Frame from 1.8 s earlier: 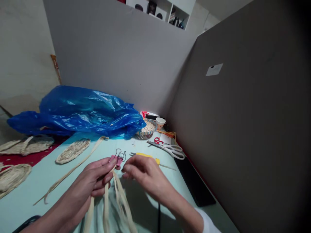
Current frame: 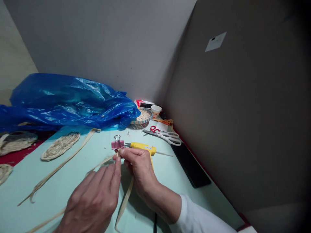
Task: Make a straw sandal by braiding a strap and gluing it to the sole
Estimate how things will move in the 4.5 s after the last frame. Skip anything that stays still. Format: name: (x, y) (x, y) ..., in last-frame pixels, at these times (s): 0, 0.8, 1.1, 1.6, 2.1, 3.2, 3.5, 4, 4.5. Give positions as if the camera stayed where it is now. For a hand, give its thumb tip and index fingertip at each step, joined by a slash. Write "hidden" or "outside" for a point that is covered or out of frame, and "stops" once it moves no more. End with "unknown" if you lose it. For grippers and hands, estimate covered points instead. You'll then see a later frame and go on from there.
straw strands with pink binder clip: (118, 154) (107, 161) (107, 161) (115, 153) (112, 153) (113, 155) (110, 158) (114, 147) (117, 147)
left hand: (112, 179)/(124, 161) (114, 145)/(110, 154) (114, 147)/(109, 155) (119, 149)/(115, 154) (118, 146)/(112, 154) (121, 142)/(119, 146) (119, 144)/(114, 154) (117, 137)/(116, 143) (120, 137)/(119, 142)
right hand: (119, 150)/(118, 161) (108, 161)/(97, 173) (107, 164)/(98, 168) (115, 157)/(107, 163) (114, 154)/(113, 156) (115, 154)/(116, 150) (133, 142)/(129, 144) (130, 131)/(127, 134) (128, 133)/(129, 130)

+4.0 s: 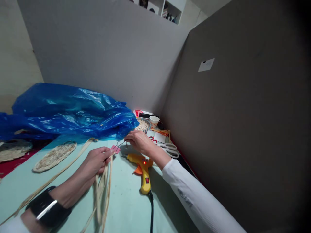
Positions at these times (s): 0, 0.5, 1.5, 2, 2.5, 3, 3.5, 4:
straw strands with pink binder clip: (111, 158) (113, 158) (115, 160) (115, 161) (117, 161) (118, 162) (118, 164) (119, 160)
yellow hot glue gun: (143, 166) (143, 166) (152, 167) (156, 162) stops
right hand: (127, 141)/(125, 144) (126, 143)/(127, 140) (152, 157)/(151, 148) (115, 165)/(116, 162) (121, 161)/(118, 171) (121, 165)/(116, 169) (121, 165)/(116, 169) (121, 162)/(116, 167)

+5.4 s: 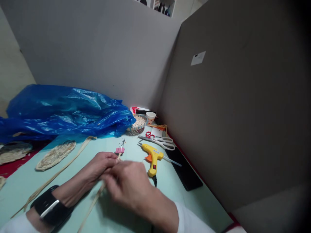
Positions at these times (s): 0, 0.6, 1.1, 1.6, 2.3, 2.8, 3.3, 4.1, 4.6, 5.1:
left hand: (121, 156)/(119, 160) (122, 157)/(118, 162) (118, 159)/(112, 168) (119, 187)/(128, 184) (126, 157)/(124, 162) (123, 155)/(120, 163) (123, 156)/(120, 163) (123, 159)/(118, 168) (115, 162)/(114, 173) unknown
right hand: (109, 176)/(111, 176) (120, 158)/(124, 168) (122, 159)/(119, 171) (121, 160)/(116, 169) (123, 160)/(120, 168) (126, 162)/(122, 171) (117, 184)/(113, 177) (121, 160)/(124, 170) (121, 161)/(118, 171) (122, 164)/(117, 171)

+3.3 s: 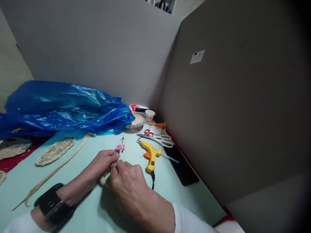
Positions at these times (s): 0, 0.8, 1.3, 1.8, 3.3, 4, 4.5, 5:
left hand: (122, 153)/(119, 159) (122, 156)/(117, 164) (114, 158)/(113, 169) unknown
right hand: (116, 179)/(112, 172) (120, 157)/(122, 165) (120, 157)/(117, 166) (120, 160)/(116, 167) (116, 180)/(111, 176) (119, 160)/(118, 169) (119, 160)/(116, 166) (118, 159)/(115, 164)

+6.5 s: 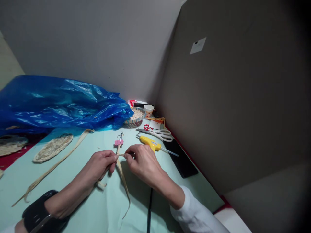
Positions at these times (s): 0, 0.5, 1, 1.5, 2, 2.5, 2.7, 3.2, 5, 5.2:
left hand: (120, 151)/(114, 163) (122, 157)/(115, 165) (122, 161)/(117, 164) (122, 162)/(116, 164) (115, 163)/(117, 170) unknown
right hand: (126, 156)/(122, 160) (111, 185)/(109, 186) (115, 160)/(116, 167) (118, 157)/(115, 167) (120, 158)/(115, 164) stops

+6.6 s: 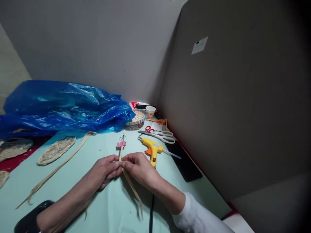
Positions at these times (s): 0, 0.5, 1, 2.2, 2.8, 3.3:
left hand: (126, 162)/(121, 164) (123, 163)/(118, 173) (122, 164)/(119, 173) (123, 180)/(124, 185) (118, 163)/(117, 165) (124, 159)/(117, 168)
right hand: (121, 164)/(116, 172) (121, 177)/(119, 175) (124, 158)/(120, 159) (120, 165)/(116, 173) stops

